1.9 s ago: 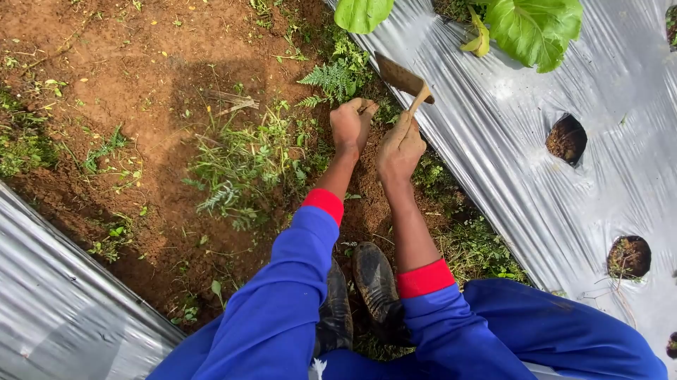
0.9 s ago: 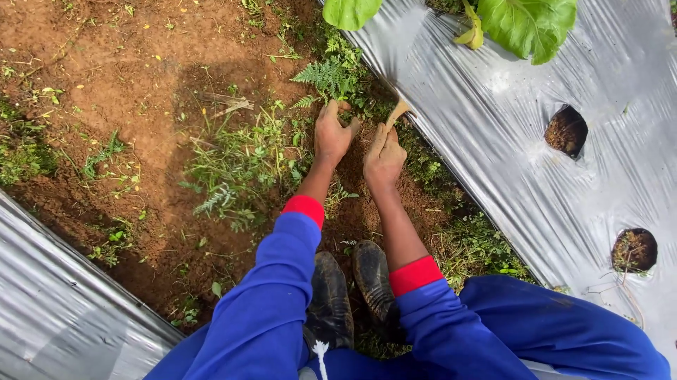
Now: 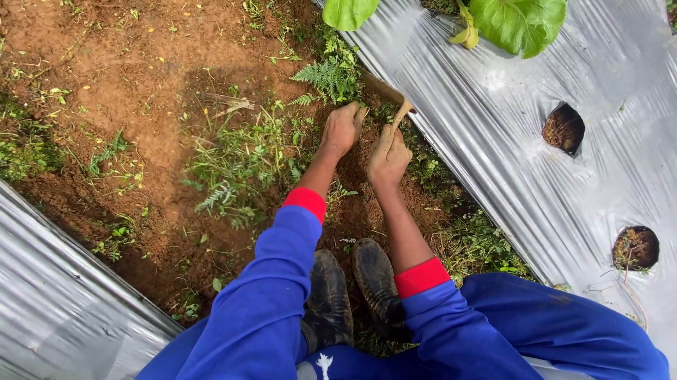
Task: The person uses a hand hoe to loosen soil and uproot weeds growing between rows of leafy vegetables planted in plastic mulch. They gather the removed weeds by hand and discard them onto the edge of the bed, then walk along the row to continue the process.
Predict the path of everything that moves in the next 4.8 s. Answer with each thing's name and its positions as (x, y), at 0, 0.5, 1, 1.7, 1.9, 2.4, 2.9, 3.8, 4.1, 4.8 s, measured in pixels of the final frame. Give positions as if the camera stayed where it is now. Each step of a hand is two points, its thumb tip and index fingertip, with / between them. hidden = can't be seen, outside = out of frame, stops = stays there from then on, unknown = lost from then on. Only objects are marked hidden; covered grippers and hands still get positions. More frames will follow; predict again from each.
hand hoe with wooden handle: (400, 114) (391, 131) (392, 171) (337, 159) stops
fern-like weed: (325, 76) (325, 76) (325, 76) (325, 76) (325, 76) (337, 114) (295, 156) stops
left hand: (361, 111)/(362, 119) (354, 118)/(356, 127) (292, 120)/(278, 123) (273, 205)/(274, 139) (265, 198)/(276, 139) (272, 201)/(276, 137) (274, 201)/(274, 139) (265, 193)/(276, 135) (269, 198)/(274, 136) (264, 192)/(275, 136)
right hand: (385, 128)/(378, 131) (377, 128)/(371, 144) (382, 134)/(382, 160) (360, 104)/(350, 121) (326, 127)/(332, 146) (353, 95)/(363, 102) (295, 149)/(314, 163) (353, 73)/(343, 71) (343, 103)/(337, 115) (333, 72)/(321, 80)

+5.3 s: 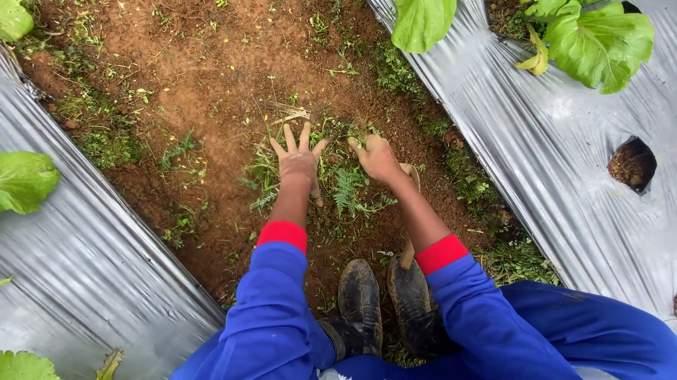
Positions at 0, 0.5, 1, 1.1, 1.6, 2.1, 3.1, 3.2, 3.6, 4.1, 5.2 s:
hand hoe with wooden handle: (413, 177) (413, 177) (413, 177) (413, 177) (413, 177) (430, 222) (365, 24) (377, 43) (395, 127) (373, 65) (357, 59)
left hand: (306, 195)/(324, 142) (302, 192)/(324, 141) (304, 187)/(326, 140) (302, 187)/(325, 141) (306, 190)/(326, 141) (311, 200)/(324, 143) (327, 217)/(341, 145) (326, 217)/(337, 149) (322, 213)/(336, 143) (328, 205)/(294, 147) (329, 204)/(294, 147)
right hand: (350, 141)/(362, 154) (393, 85)/(394, 85) (390, 73)/(383, 83) (392, 82)/(386, 87) (392, 83)/(384, 98) (420, 213)/(421, 226) (350, 55)/(344, 75) (360, 89)/(354, 106) (361, 146)/(357, 154) (353, 113)/(349, 125) (357, 52)/(349, 65)

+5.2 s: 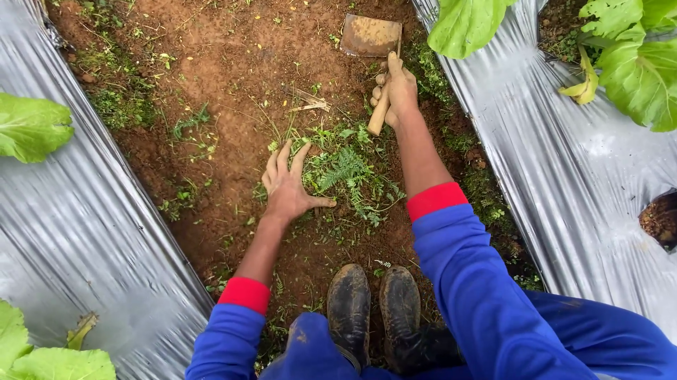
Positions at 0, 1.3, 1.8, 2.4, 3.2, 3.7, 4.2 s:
hand hoe with wooden handle: (389, 61) (365, 113) (402, 76) (420, 61) (531, 84) (428, 69) (360, 114)
left hand: (335, 206)/(309, 141) (366, 144)/(367, 130) (358, 99)/(372, 88) (251, 95)/(253, 84) (292, 152)/(272, 136) stops
right hand: (391, 53)/(380, 66) (303, 159)/(310, 159) (392, 135)/(397, 12) (425, 88)/(450, 77) (376, 116)/(392, 114) (430, 88)/(446, 87) (360, 134)/(372, 133)

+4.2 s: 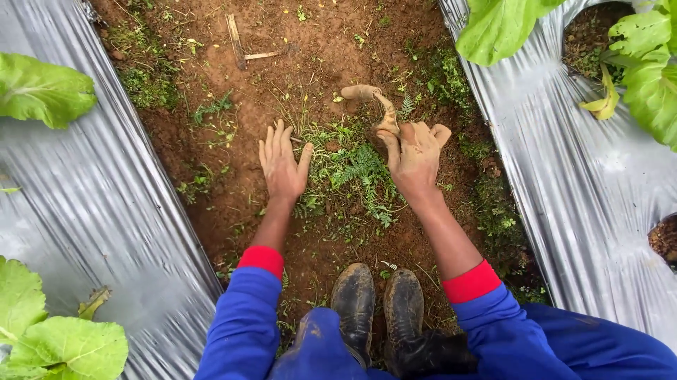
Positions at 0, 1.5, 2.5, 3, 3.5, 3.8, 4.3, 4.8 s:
hand hoe with wooden handle: (383, 111) (377, 119) (372, 112) (408, 138) (389, 90) (395, 71) (417, 121) (375, 206)
pile of pulled weeds: (347, 167) (347, 167) (347, 167) (347, 167) (347, 167) (347, 167) (347, 167) (365, 176)
left hand: (311, 143)/(292, 130) (312, 144)/(292, 129) (319, 136)/(275, 104) (364, 185)/(343, 185) (378, 154)/(366, 164) (371, 191)/(363, 159) (344, 174)/(320, 135) (323, 205)/(334, 174)
right hand: (383, 130)/(394, 130) (379, 143)/(385, 149) (388, 136)/(385, 134) (492, 96)/(472, 138) (344, 143)/(347, 126) (383, 105)/(381, 109) (422, 145)/(404, 160) (368, 218)/(349, 230)

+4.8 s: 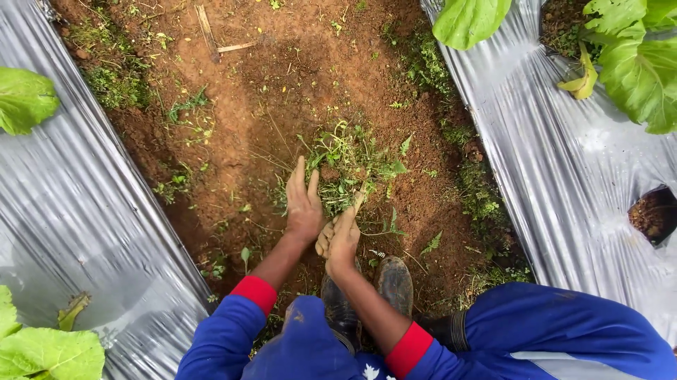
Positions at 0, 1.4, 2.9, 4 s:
hand hoe with wooden handle: (360, 197) (398, 121) (387, 187) (369, 182)
pile of pulled weeds: (344, 169) (347, 171) (344, 196) (333, 201)
left hand: (308, 199)/(317, 167) (331, 213)/(337, 173) (316, 208)/(362, 198) (312, 217)/(352, 206)
right hand: (353, 209)/(336, 222) (401, 150)/(385, 168) (379, 215)/(364, 230) (370, 207)/(361, 231)

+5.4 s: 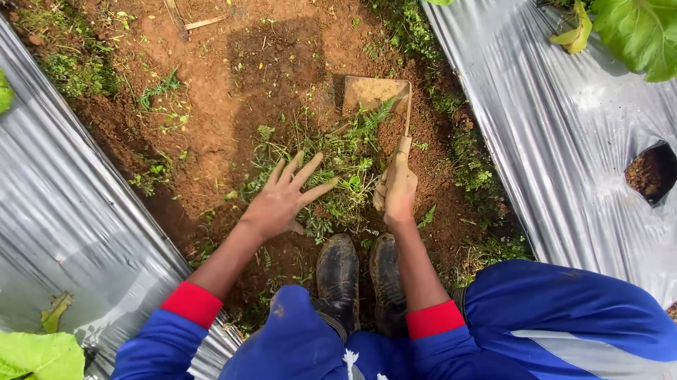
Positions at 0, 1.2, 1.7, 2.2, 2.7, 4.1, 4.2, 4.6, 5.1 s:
hand hoe with wooden handle: (402, 127) (315, 75) (361, 131) (345, 194) (305, 98) (350, 159) (348, 160) (297, 119) (315, 134)
pile of pulled weeds: (328, 174) (307, 166) (317, 169) (313, 169) (279, 121) (322, 140) (321, 143) (268, 110) (285, 134)
fern-like weed: (367, 125) (286, 87) (320, 96) (345, 122) hidden hidden hidden hidden hidden
left hand: (297, 223)/(334, 185) (287, 207)/(309, 164) (306, 216)/(301, 153) (294, 202)/(338, 190) (267, 159)/(286, 109) (286, 186)/(310, 140) (283, 181)/(310, 141) (243, 127)/(238, 104) (260, 164)/(265, 126)
right hand: (403, 155)/(383, 177) (329, 89)/(322, 124) (364, 161)/(353, 186) (337, 214)/(318, 236) (312, 124)/(316, 150) (343, 183)/(326, 205) (338, 185)/(321, 206) (297, 149)/(279, 181) (317, 158)/(305, 187)

